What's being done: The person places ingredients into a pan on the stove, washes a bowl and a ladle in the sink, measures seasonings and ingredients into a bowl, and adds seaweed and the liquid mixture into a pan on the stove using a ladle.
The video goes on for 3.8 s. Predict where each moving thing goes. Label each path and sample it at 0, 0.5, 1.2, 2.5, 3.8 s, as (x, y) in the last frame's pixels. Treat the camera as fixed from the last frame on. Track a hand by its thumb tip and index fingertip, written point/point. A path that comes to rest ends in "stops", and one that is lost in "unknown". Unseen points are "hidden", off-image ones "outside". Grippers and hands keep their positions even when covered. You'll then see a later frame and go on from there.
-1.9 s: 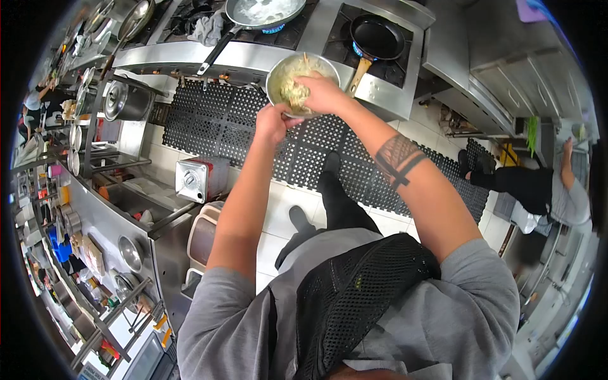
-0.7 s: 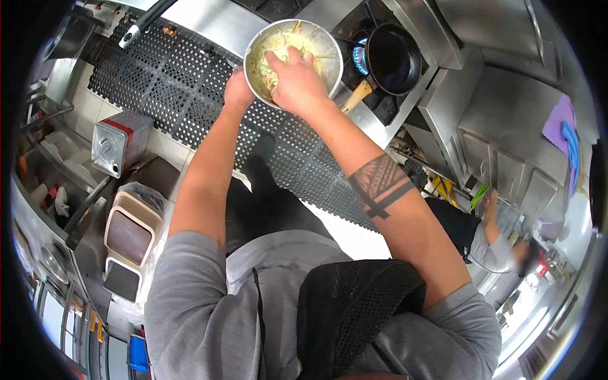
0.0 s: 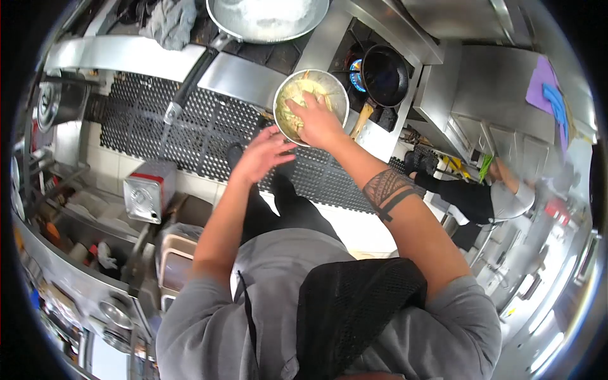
steel mixing bowl: (311, 107) (315, 107) (380, 110) (435, 70) (436, 49)
battered shredded vegetable mixture: (303, 106) (303, 105) (355, 104) (392, 87) (382, 76)
left hand: (281, 140)/(285, 128) (292, 135)/(297, 106) (356, 129)/(360, 105) (413, 66)/(440, 55) (410, 38)/(438, 22)
right hand: (306, 126)/(288, 101) (313, 119)/(315, 85) (372, 110)/(365, 79) (414, 70)/(411, 62) (385, 76)/(382, 69)

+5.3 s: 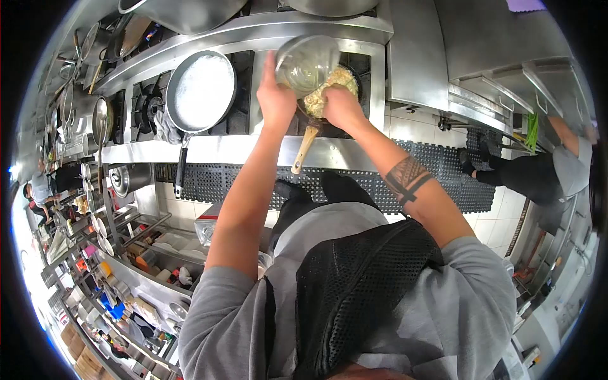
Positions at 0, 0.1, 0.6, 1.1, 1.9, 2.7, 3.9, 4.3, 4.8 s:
steel mixing bowl: (307, 65) (288, 67) (294, 94) (421, 222) (465, 296) (493, 310) (556, 259) (570, 238) (569, 223)
black frying pan with wooden handle: (330, 93) (330, 93) (330, 93) (330, 93) (340, 112) hidden hidden hidden hidden
left hand: (281, 85)/(271, 52) (269, 94)/(253, 65) (280, 119)/(273, 97) (314, 165)/(303, 153) (342, 174)/(314, 165) (523, 246)/(522, 240) (567, 232)/(566, 230) (577, 227)/(577, 226) (579, 219)/(580, 216)
right hand: (330, 105)/(326, 99) (332, 108)/(330, 105) (336, 93)/(348, 96) (436, 239)/(419, 252) (462, 309)/(449, 310) (487, 318)/(483, 315) (554, 266)/(551, 264) (569, 243)/(567, 242) (570, 229)/(567, 230)

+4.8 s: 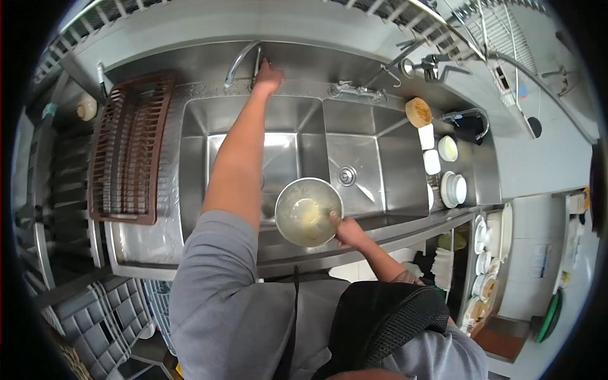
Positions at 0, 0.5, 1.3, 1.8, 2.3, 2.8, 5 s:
steel mixing bowl: (309, 212) (255, 137) (229, 127) (223, 133) (230, 142) (258, 143) (247, 176)
left hand: (284, 70)/(272, 58) (234, 123)/(240, 121) (217, 128)/(219, 123) (233, 125)/(229, 119) (218, 157)/(218, 152) (225, 147)/(228, 137) (224, 177)/(226, 176)
right hand: (332, 210)/(337, 235) (274, 126)/(290, 150) (216, 104)/(217, 109) (207, 107)/(211, 112) (234, 120)/(234, 122) (236, 132)/(238, 131) (392, 181)/(389, 179)

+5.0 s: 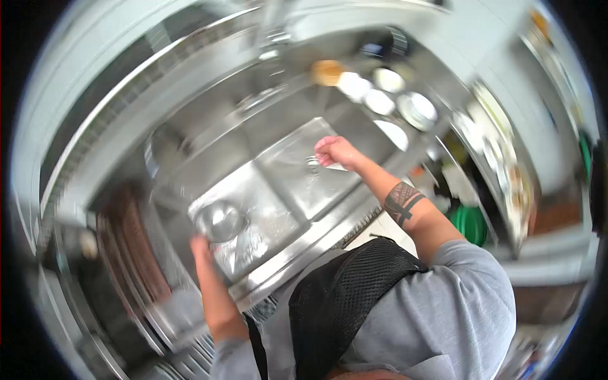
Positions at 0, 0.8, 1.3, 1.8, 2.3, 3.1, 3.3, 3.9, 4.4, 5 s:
steel mixing bowl: (220, 221) (455, 170) (488, 310) (489, 338) (497, 340) (505, 362) (506, 361) outside outside (513, 375)
left hand: (204, 232)/(206, 231) (443, 191)/(447, 193) (486, 303)/(484, 304) (490, 334)/(488, 335) (497, 337)/(495, 338) (505, 359)/(504, 360) (506, 360)/(504, 360) outside outside (516, 374)/(516, 371)
right hand: (320, 149)/(317, 150) (463, 310)/(459, 308) (403, 376)/(398, 376) (412, 377)/(410, 374) outside outside outside outside outside outside

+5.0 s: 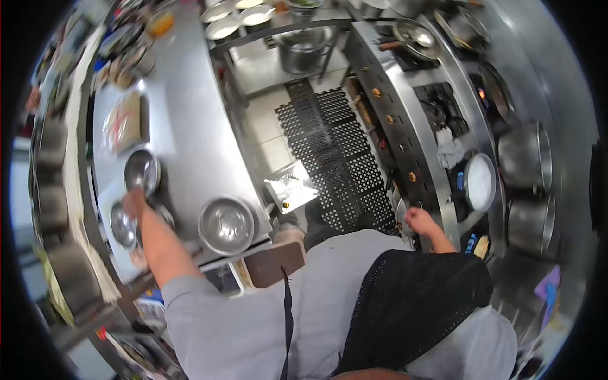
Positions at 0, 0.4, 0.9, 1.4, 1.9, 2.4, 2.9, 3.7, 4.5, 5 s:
steel mixing bowl: (142, 172) (108, 201) (128, 172) (141, 173) stops
long steel ladle with wooden handle: (403, 42) (403, 42) (403, 42) (403, 42) (403, 42) (403, 42) (416, 48) (336, 321) (190, 346) (132, 327)
left hand: (133, 190)/(132, 196) (118, 189)/(115, 192) (145, 168)/(143, 172) (158, 164)/(152, 171) (250, 136)/(245, 128) (354, 174)/(346, 167) (347, 235)/(332, 232) (340, 336)/(337, 335) (302, 364)/(307, 360) (171, 371)/(175, 370)
right hand: (405, 217)/(408, 220) (403, 222)/(405, 225) (413, 235)/(413, 243) (412, 250)/(412, 257) (405, 217)/(406, 222) (396, 77)/(390, 80) (399, 44)/(402, 48) (433, 343)/(425, 334) (200, 353)/(201, 350) (137, 338)/(138, 337)

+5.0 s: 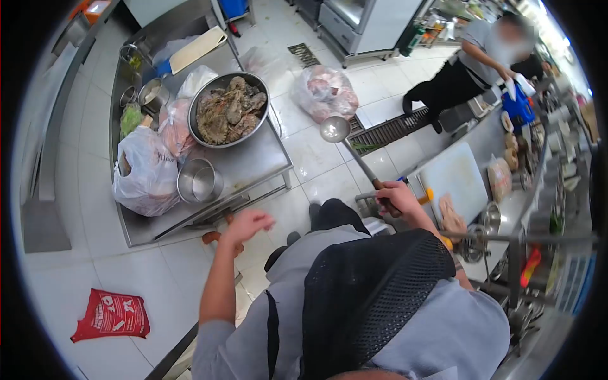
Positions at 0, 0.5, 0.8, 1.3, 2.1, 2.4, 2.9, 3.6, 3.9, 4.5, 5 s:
long steel ladle with wooden handle: (361, 163) (334, 59) (255, 2) (162, 23) (163, 42) (152, 45) (145, 55) (161, 34) (167, 32) (166, 36) (171, 34)
gray scouring sponge: hidden hidden hidden hidden (139, 48) (139, 48) (138, 54) (136, 55) (141, 56) (140, 59) (131, 60)
left hand: (272, 222)/(271, 226) (312, 67)/(312, 71) (279, 50)/(279, 52) (240, 18)/(241, 20) (161, 42)/(164, 42) (150, 45)/(152, 45) (141, 56)/(141, 55) (170, 24)/(168, 27) (178, 23)/(176, 25) (175, 28)/(174, 29) (180, 26)/(180, 27)
right hand: (377, 193)/(376, 194) (357, 72)/(357, 73) (285, 9)/(285, 11) (169, 22)/(171, 25) (162, 39)/(159, 44) (148, 62)/(147, 64) (136, 53)/(135, 55) (138, 55)/(135, 59) (137, 58)/(139, 62) (135, 57)/(135, 60) (123, 55)/(127, 59)

